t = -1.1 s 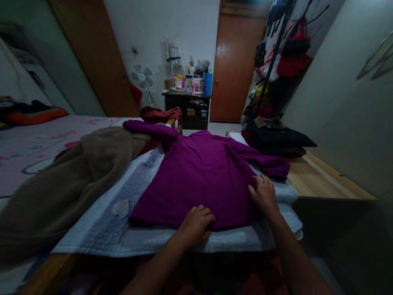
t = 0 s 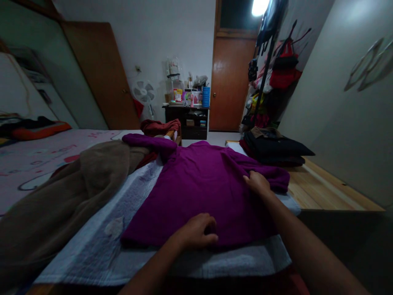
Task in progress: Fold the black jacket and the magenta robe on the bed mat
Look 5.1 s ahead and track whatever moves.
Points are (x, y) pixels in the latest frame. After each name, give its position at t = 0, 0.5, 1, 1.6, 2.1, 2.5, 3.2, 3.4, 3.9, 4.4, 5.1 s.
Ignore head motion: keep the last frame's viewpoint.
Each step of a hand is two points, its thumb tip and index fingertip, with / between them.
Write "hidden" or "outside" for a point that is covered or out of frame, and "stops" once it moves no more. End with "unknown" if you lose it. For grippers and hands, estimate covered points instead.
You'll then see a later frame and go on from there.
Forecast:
left hand: (215, 240)/(216, 229) (216, 228)/(216, 209) (161, 193)/(156, 184) (151, 195)/(153, 196) (207, 177)/(207, 172) (201, 170)/(197, 164) (193, 169)/(190, 165) (197, 176)/(196, 170) (178, 185)/(173, 177) (199, 206)/(197, 194) (198, 206)/(196, 194)
right hand: (245, 177)/(249, 177) (241, 172)/(241, 168) (209, 190)/(212, 184) (209, 190)/(212, 183) (210, 190)/(212, 183) (210, 190)/(212, 183) (210, 190)/(212, 183) (210, 190)/(212, 183) (210, 190)/(212, 183) (206, 199)/(207, 189) (219, 201)/(221, 191)

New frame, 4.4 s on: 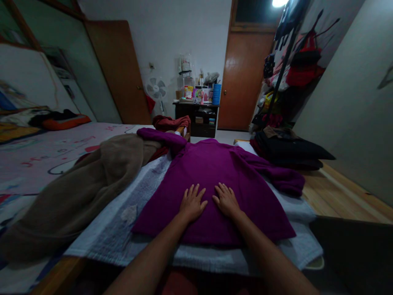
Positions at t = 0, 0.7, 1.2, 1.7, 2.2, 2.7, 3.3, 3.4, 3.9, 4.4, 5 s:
left hand: (207, 202)/(205, 190) (207, 202)/(205, 190) (204, 201)/(207, 196) (201, 213)/(203, 203) (188, 198)/(189, 193) (190, 189)/(190, 189) (193, 221)/(198, 219) (195, 225)/(201, 224) (211, 227)/(211, 219) (208, 229)/(209, 229) (214, 238)/(217, 240)
right hand: (214, 196)/(216, 187) (227, 199)/(230, 189) (229, 207)/(230, 197) (217, 213)/(217, 203) (218, 212)/(218, 202) unknown

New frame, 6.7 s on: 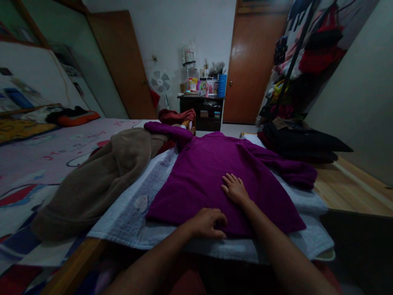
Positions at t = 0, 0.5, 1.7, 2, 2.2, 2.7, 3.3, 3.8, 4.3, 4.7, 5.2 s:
left hand: (223, 235)/(226, 226) (198, 190)/(193, 186) (199, 176)/(193, 168) (209, 177)/(204, 170) (204, 172)/(197, 165) (195, 168)/(189, 162) (202, 165)/(194, 159) (198, 163)/(196, 159) (210, 163)/(202, 157) (213, 168)/(208, 161) (214, 172)/(212, 164)

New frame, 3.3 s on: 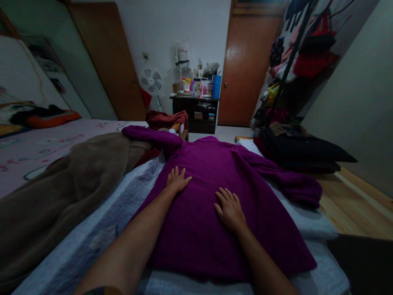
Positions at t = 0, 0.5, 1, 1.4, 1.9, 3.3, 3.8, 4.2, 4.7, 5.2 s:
left hand: (191, 177)/(184, 169) (188, 174)/(185, 168) (202, 174)/(193, 166) (205, 181)/(200, 171) (206, 186)/(203, 176) (211, 180)/(207, 170) (206, 171)/(199, 163) (199, 160)/(192, 155) (194, 154)/(193, 152) unknown
right hand: (215, 204)/(215, 193) (215, 204)/(215, 192) (216, 204)/(215, 193) (216, 204)/(215, 193) (216, 204)/(215, 193) (217, 173)/(216, 167) stops

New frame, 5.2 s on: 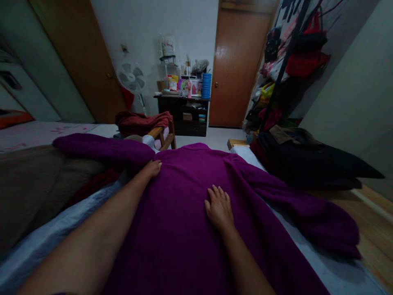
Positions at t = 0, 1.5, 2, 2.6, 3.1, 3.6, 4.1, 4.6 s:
magenta robe: hidden (197, 215) (198, 221) (197, 226) (197, 228) (198, 230) stops

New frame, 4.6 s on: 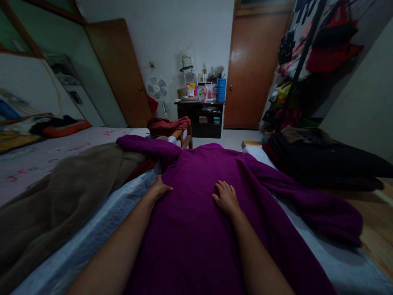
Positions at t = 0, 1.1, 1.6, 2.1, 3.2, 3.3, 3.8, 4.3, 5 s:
magenta robe: (211, 214) (211, 213) (209, 213) (209, 214) (212, 218) (212, 217) (212, 222) (209, 231) (209, 236)
left hand: (172, 187)/(162, 174) (196, 194)/(189, 184) (179, 194)/(183, 187) (181, 204)/(182, 193) (185, 222)/(191, 209) (196, 232)/(200, 216) (188, 253)/(193, 243) outside/(185, 293) outside
right hand: (214, 194)/(215, 185) (214, 194)/(218, 183) (220, 191)/(228, 182) (221, 190)/(228, 182) (220, 243)/(222, 224) (218, 248)/(217, 230) (214, 279)/(207, 271) outside outside

